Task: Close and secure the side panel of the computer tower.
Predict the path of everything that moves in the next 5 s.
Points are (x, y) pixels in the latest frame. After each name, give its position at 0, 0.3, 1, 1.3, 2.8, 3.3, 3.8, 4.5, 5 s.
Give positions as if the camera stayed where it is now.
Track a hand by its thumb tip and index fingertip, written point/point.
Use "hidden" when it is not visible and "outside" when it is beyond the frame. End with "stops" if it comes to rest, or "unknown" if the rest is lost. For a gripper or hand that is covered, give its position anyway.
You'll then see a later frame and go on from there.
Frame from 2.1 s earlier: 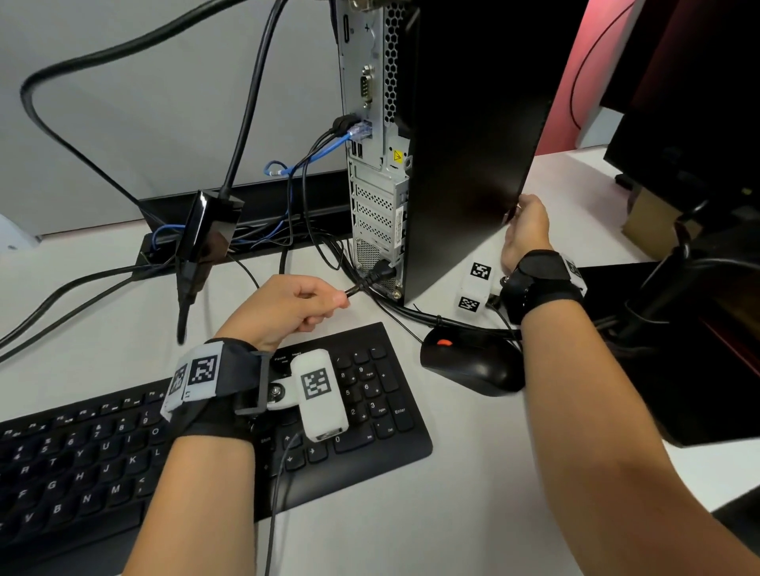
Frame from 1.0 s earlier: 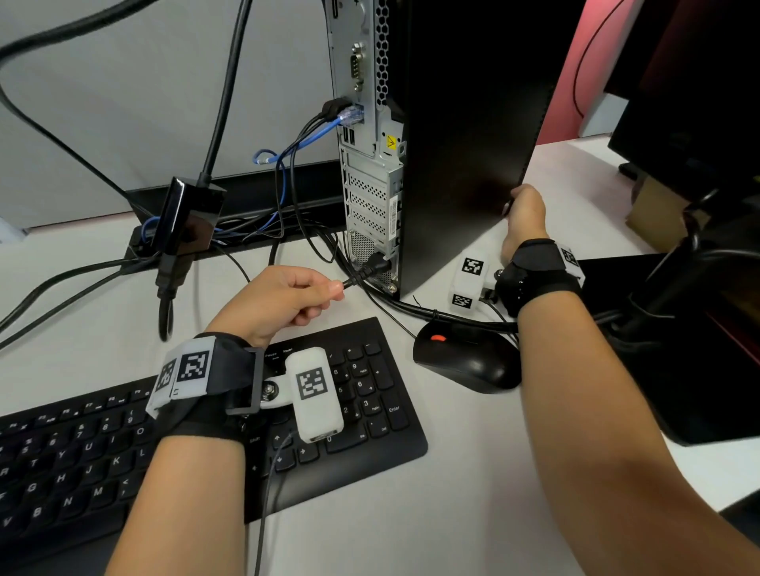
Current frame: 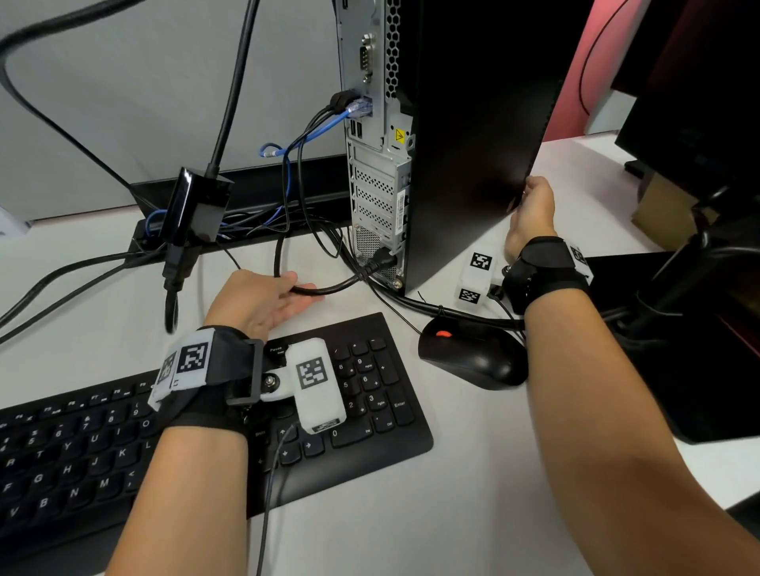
black computer tower: (460, 121) (460, 121) (460, 121) (460, 121) (460, 121) (460, 121) (460, 121) (487, 83) (519, 70)
black power cable: (323, 291) (326, 296) (362, 273) (362, 274) (340, 282) (358, 271) (356, 179) stops
left hand: (296, 275)/(301, 280) (309, 275)/(316, 285) (358, 269)/(371, 290) (356, 272)/(364, 291) (348, 257)/(350, 277) (353, 266)/(356, 277) (304, 220)/(317, 241) (427, 197)/(374, 136) (434, 182)/(395, 122)

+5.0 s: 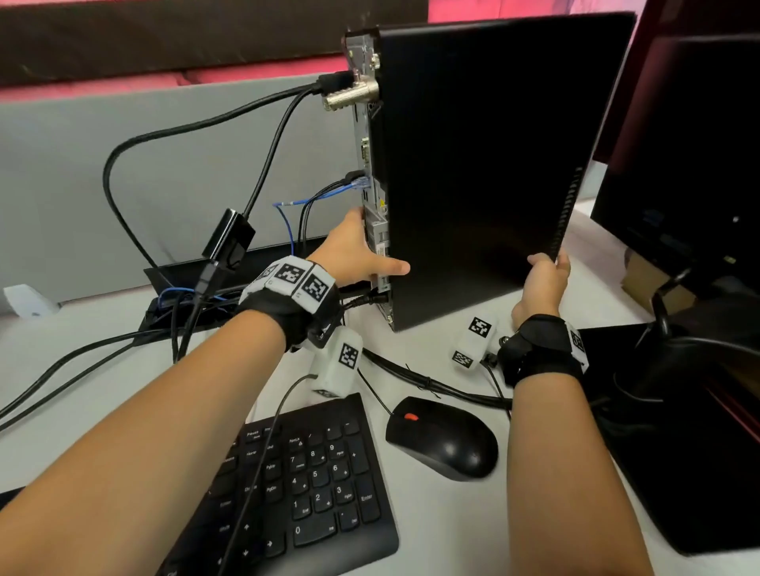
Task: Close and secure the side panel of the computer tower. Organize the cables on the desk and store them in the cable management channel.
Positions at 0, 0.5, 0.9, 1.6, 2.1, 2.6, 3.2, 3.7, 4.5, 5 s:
black computer tower: (481, 166) (498, 160) (485, 156) (469, 147) stops
long thick black cable: (115, 152) (115, 152) (115, 152) (115, 152) (115, 152) (177, 121) (309, 150) (308, 169) (293, 161) (286, 158)
black cable with adapter box: (229, 238) (229, 238) (229, 238) (229, 238) (229, 238) (277, 172) (315, 200) (317, 206) (317, 204) (308, 205)
left hand: (408, 266)/(375, 212) (416, 253)/(388, 196) (411, 246)/(391, 189) (398, 231)/(378, 178) (383, 196)/(377, 175) (300, 191)/(240, 123) (323, 231)/(301, 236) (330, 260)/(294, 269) (322, 292)/(307, 275) (312, 278)/(292, 279)
right hand: (528, 264)/(556, 249) (509, 263)/(552, 252) (484, 255)/(523, 242) (442, 271)/(462, 245) (439, 268)/(459, 242) (441, 266)/(460, 240) (447, 265)/(461, 243) (442, 269)/(445, 256) (297, 316)/(286, 313) (291, 315)/(289, 292)

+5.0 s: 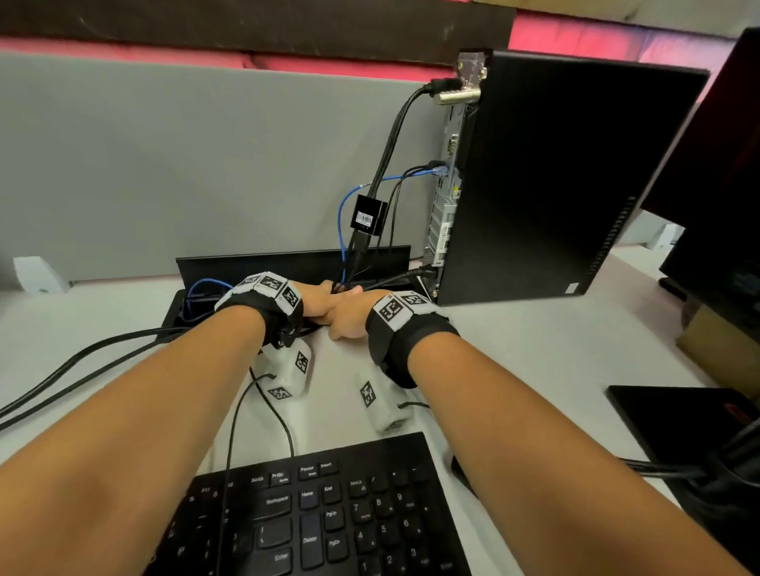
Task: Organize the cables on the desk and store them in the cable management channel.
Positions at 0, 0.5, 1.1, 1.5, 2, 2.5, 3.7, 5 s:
black power cable: (389, 280) (389, 280) (377, 277) (394, 276) (385, 280) (399, 279) (373, 282) (370, 282)
long thick black cable: (382, 166) (361, 177) (366, 179) (363, 178) (376, 169) (371, 170) (328, 174) (293, 172)
black cable with adapter box: (369, 215) (375, 216) (370, 206) (380, 214) (379, 215) (395, 219) (386, 218) (386, 218)
left hand: (360, 293)/(332, 289) (275, 313)/(277, 275) (289, 318)/(295, 299) (295, 303)/(289, 316) (234, 294)/(239, 280) (247, 319)/(230, 319) (245, 309)/(239, 313) (284, 317)/(266, 306)
right hand: (332, 330)/(327, 302) (325, 311)/(333, 316) (331, 316)/(320, 308) (300, 284)/(292, 286) (304, 322)/(304, 323) (309, 311)/(297, 297) (254, 314)/(271, 318) (317, 333)/(324, 314)

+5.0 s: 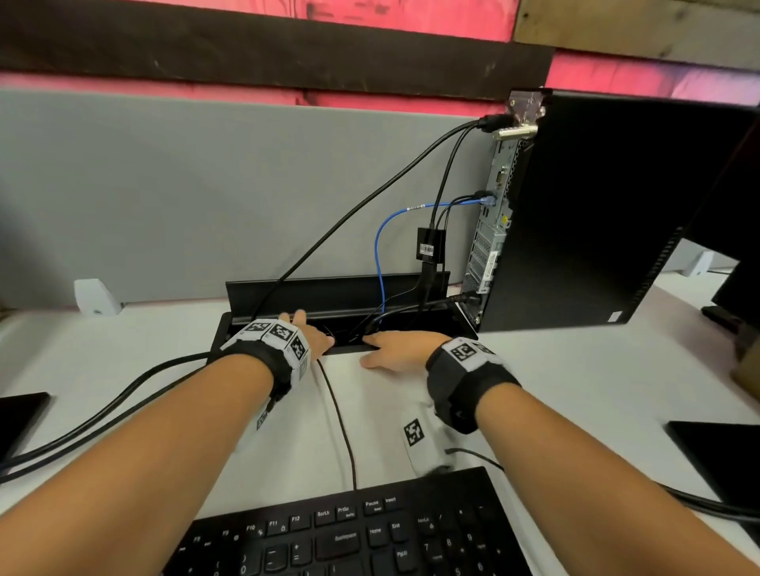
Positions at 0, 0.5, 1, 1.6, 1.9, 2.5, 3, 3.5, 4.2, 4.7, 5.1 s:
left hand: (330, 341)/(310, 329) (356, 342)/(353, 339) (360, 331)/(352, 336) (348, 334)/(349, 331) (325, 331)/(314, 320) (340, 332)/(321, 337) (340, 336)/(321, 341) (304, 345)/(290, 324) (311, 347)/(300, 350) (318, 363)/(309, 357) (324, 344)/(311, 329)
right hand: (364, 359)/(367, 339) (341, 359)/(362, 348) (352, 347)/(371, 347) (344, 357)/(364, 345) (356, 346)/(367, 342) (348, 334)/(369, 347) (346, 334)/(373, 339) stops

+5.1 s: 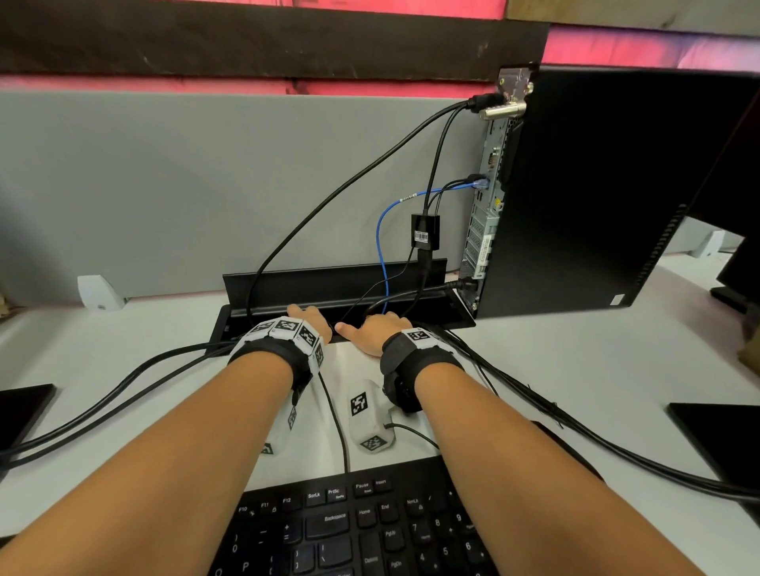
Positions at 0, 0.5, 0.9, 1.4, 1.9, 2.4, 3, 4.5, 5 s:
left hand: (320, 333)/(308, 319) (303, 334)/(287, 323) (307, 338)/(300, 345) (308, 336)/(298, 334) (305, 327)/(296, 325) (309, 329)/(289, 321) (304, 327)/(291, 327) (315, 327)/(300, 335) (258, 340)/(257, 347)

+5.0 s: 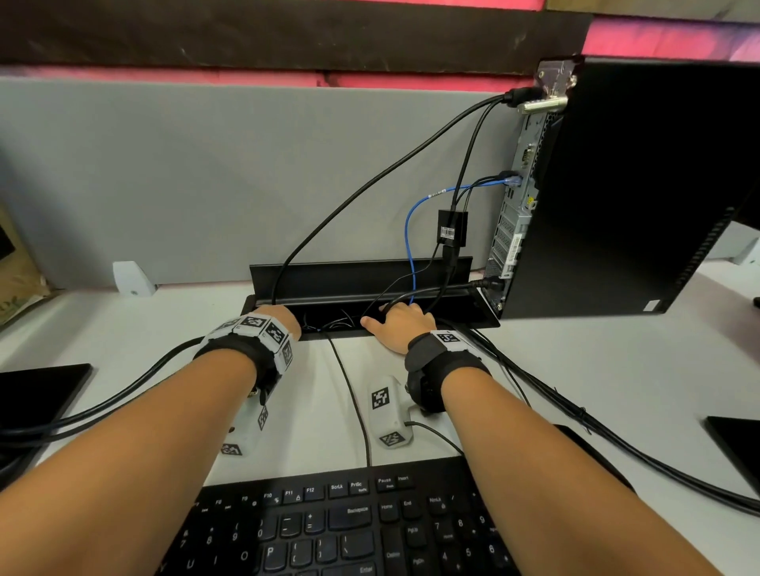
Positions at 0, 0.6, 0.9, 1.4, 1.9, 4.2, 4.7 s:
long thick black cable: (368, 184) (367, 184) (368, 183) (387, 188) (370, 185) stops
left hand: (282, 331)/(281, 337) (288, 326)/(285, 316) (293, 320)/(299, 319) (315, 318)/(306, 321) (321, 324)/(314, 331) unknown
right hand: (363, 318)/(387, 313) (365, 318)/(387, 315) (364, 317)/(387, 314) (364, 316)/(389, 319) (367, 317)/(391, 334) (382, 322)/(386, 331) (387, 321)/(389, 325)

